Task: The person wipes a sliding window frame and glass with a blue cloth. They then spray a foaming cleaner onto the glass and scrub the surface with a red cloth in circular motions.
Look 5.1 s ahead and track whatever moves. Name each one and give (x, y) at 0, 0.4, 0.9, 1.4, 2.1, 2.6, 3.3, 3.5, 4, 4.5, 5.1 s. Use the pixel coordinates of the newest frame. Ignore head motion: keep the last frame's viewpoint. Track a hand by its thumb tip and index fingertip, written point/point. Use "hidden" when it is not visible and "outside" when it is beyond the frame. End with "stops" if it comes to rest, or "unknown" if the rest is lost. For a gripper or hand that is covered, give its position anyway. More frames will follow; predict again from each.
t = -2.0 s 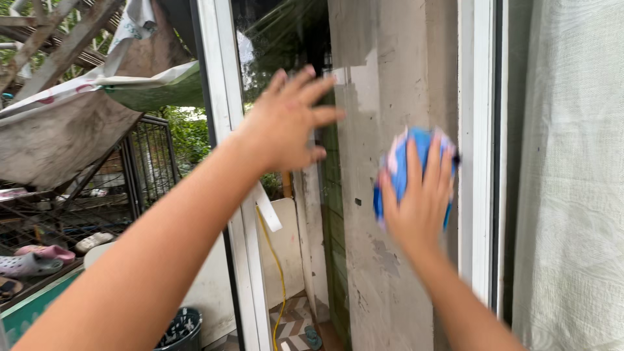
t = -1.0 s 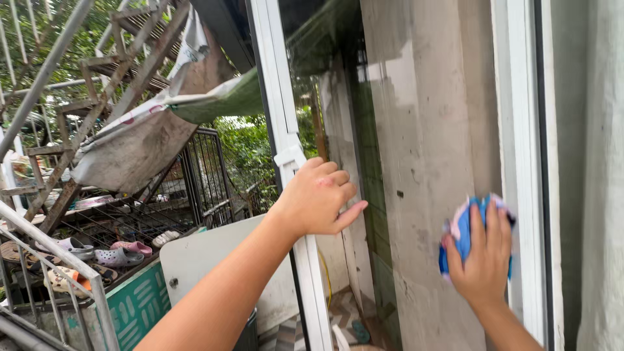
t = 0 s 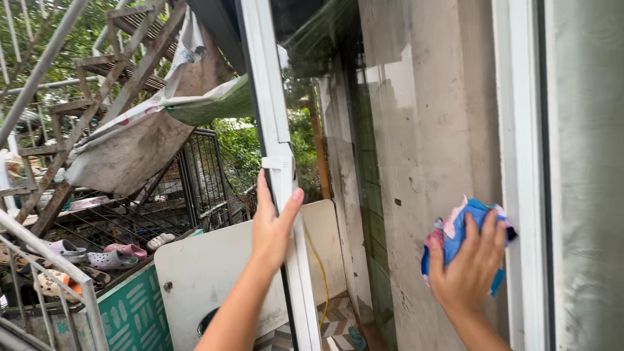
blue and pink cloth: (468, 242) (389, 178) (392, 173) (334, 228) (450, 165) (314, 104) (321, 152) (435, 158) (339, 216) (347, 226) (398, 270)
white-framed glass window panel with handle: (395, 175) (387, 171) (381, 169) (379, 169) (379, 169) (376, 168) (377, 175) (377, 170) (386, 170) (386, 176) (395, 177)
left hand: (300, 194)/(263, 168) (300, 187)/(258, 162) (297, 161)/(255, 127) (289, 159)/(258, 133) (283, 162)/(253, 134) (284, 168)/(252, 140) (283, 171)/(250, 141) (281, 169)/(250, 141) (290, 167)/(259, 138) (289, 166)/(258, 137) (311, 213)/(251, 182)
right hand: (436, 229)/(472, 208) (365, 198)/(376, 156) (370, 183)/(383, 145) (312, 252)/(303, 213) (422, 161)/(466, 127) (279, 110)/(274, 77) (290, 162)/(297, 123) (392, 160)/(429, 118) (309, 236)/(310, 200) (313, 238)/(324, 203) (368, 271)/(393, 241)

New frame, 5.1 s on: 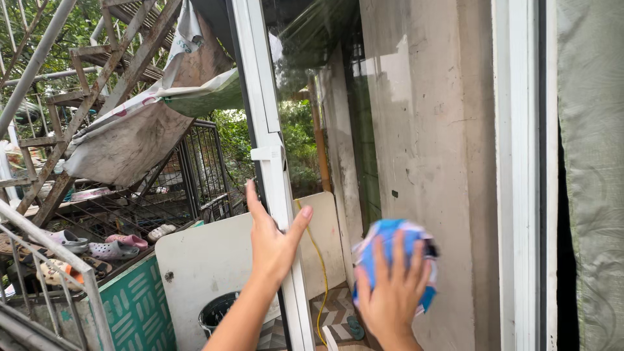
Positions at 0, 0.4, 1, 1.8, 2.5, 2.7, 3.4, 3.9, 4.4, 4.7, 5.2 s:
blue and pink cloth: (396, 261) (450, 189) (457, 262) (450, 249) (331, 273) (337, 286) (384, 297) (400, 323) (376, 340) (395, 295) (391, 337)
white-framed glass window panel with handle: (390, 168) (397, 170) (389, 195) (382, 200) (378, 217) (373, 218) (374, 209) (382, 213) (381, 219) (381, 230) (384, 251)
left hand: (305, 205)/(246, 175) (303, 220)/(264, 198) (285, 203)/(268, 189) (284, 233)/(276, 227) (276, 233)/(272, 227) (276, 232)/(271, 224) (316, 296)/(324, 268) (323, 298)/(327, 268) (331, 301)/(329, 266) (323, 297)/(330, 269) (320, 301)/(334, 272)
right hand: (367, 263)/(391, 232) (413, 202)/(435, 170) (428, 267)/(451, 241) (427, 253)/(446, 229) (308, 289)/(319, 259) (314, 295)/(312, 267) (356, 307)/(368, 280) (367, 339)/(385, 306) outside/(352, 327) (371, 292)/(397, 275) (379, 322)/(410, 320)

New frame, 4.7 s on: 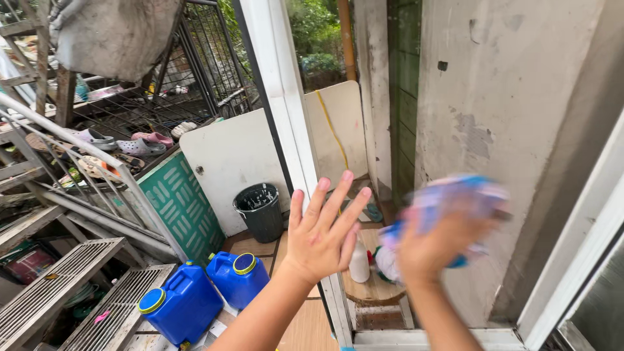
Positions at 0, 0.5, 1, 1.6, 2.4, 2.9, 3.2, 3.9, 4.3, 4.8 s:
blue and pink cloth: (447, 216) (434, 261) (450, 277) (501, 304) (402, 313) (445, 309) (379, 318) (380, 275) (379, 277) (376, 222)
white-framed glass window panel with handle: (447, 132) (451, 163) (452, 181) (451, 169) (432, 161) (434, 159) (427, 159) (432, 144) stops
left hand: (355, 221)/(366, 188) (351, 227)/(372, 193) (373, 258)/(396, 230) (368, 265)/(394, 239) (371, 259)/(385, 236) (375, 265)/(393, 246) (371, 280)/(391, 258) (361, 298)/(377, 273) (365, 295)/(380, 268) (371, 293)/(383, 261)
right hand: (414, 212)/(452, 192) (420, 245)/(461, 243) (453, 274)/(489, 283) (500, 299)/(519, 311) (413, 312)/(441, 321) (444, 307)/(471, 319) (354, 327)/(361, 307) (348, 285)/(361, 263) (349, 289)/(364, 270) (344, 231)/(361, 208)

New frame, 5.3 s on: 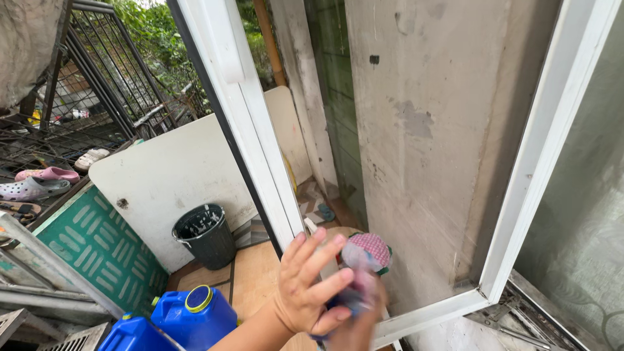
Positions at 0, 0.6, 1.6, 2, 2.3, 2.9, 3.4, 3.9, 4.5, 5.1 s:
blue and pink cloth: (349, 291) (317, 321) (461, 312) (378, 332) (372, 306) (385, 292) (401, 286) (459, 171) (487, 87) (466, 165)
white-framed glass window panel with handle: (395, 138) (398, 143) (392, 135) (398, 140) (379, 136) (375, 126) (375, 121) (383, 113) stops
left hand: (351, 310)/(352, 271) (359, 291)/(361, 255) (359, 274)/(358, 243) (366, 266)/(369, 238) (359, 250)/(366, 223) (361, 255)/(365, 227) (358, 255)/(364, 229) (359, 259)/(366, 237) (356, 257)/(364, 237) (348, 244)/(357, 214)
right hand: (345, 303)/(354, 283) (321, 309)/(337, 286) (430, 317)/(430, 304) outside/(387, 340) (375, 314)/(374, 290) (350, 286)/(361, 268) (397, 268)/(412, 262) (437, 180)/(461, 152) (463, 94)/(491, 55) (445, 169)/(471, 141)

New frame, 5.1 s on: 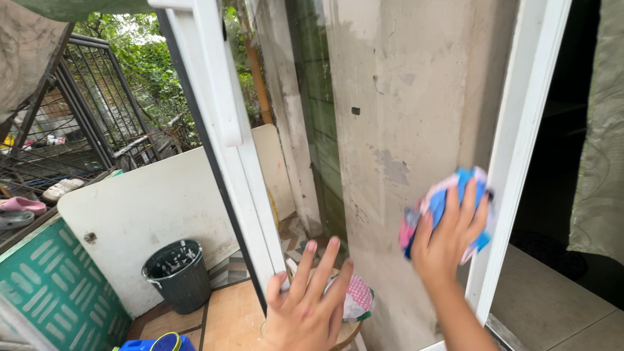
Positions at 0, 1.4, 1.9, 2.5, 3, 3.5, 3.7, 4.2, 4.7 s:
blue and pink cloth: (449, 214) (377, 286) (339, 263) (344, 240) (367, 282) (408, 335) outside outside hidden
white-framed glass window panel with handle: (371, 161) (369, 157) (357, 155) (368, 148) (373, 150) (409, 152) (431, 157) outside outside
left hand: (336, 296)/(345, 265) (305, 241)/(292, 235) (262, 232)/(217, 212) (273, 235)/(237, 203) (278, 238)/(256, 205) (338, 309)/(323, 243) (388, 334)/(367, 263) outside unknown
right hand: (429, 218)/(452, 192) (344, 303)/(361, 275) (319, 283)/(328, 250) (321, 257)/(329, 226) (355, 278)/(365, 256) (381, 320)/(394, 312) outside/(565, 349) unknown

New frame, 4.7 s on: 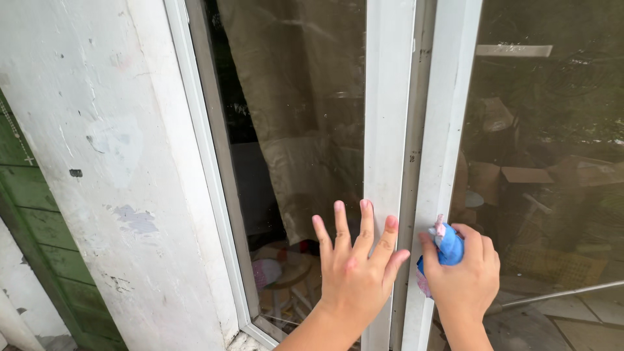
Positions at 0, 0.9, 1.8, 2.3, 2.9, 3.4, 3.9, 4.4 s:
blue and pink cloth: (441, 253) (440, 245) (463, 264) (472, 300) outside outside outside (444, 282)
white-framed glass window panel with handle: (297, 156) (291, 146) (290, 146) (286, 161) (283, 159) (283, 159) (283, 159) (294, 162)
white-framed glass window panel: (541, 171) (599, 159) (580, 164) (587, 197) outside outside outside (612, 200)
left hand: (402, 252)/(396, 213) (380, 244)/(397, 200) (383, 236)/(391, 196) (388, 228)/(392, 190) (545, 299)/(502, 236) (572, 327)/(521, 292) (472, 239)/(440, 151) (436, 194)/(393, 105)
right hand: (424, 236)/(452, 230) (419, 239)/(440, 207) (443, 276)/(413, 248) (436, 302)/(435, 289) outside outside (448, 350)/(430, 308) (432, 287)/(422, 242)

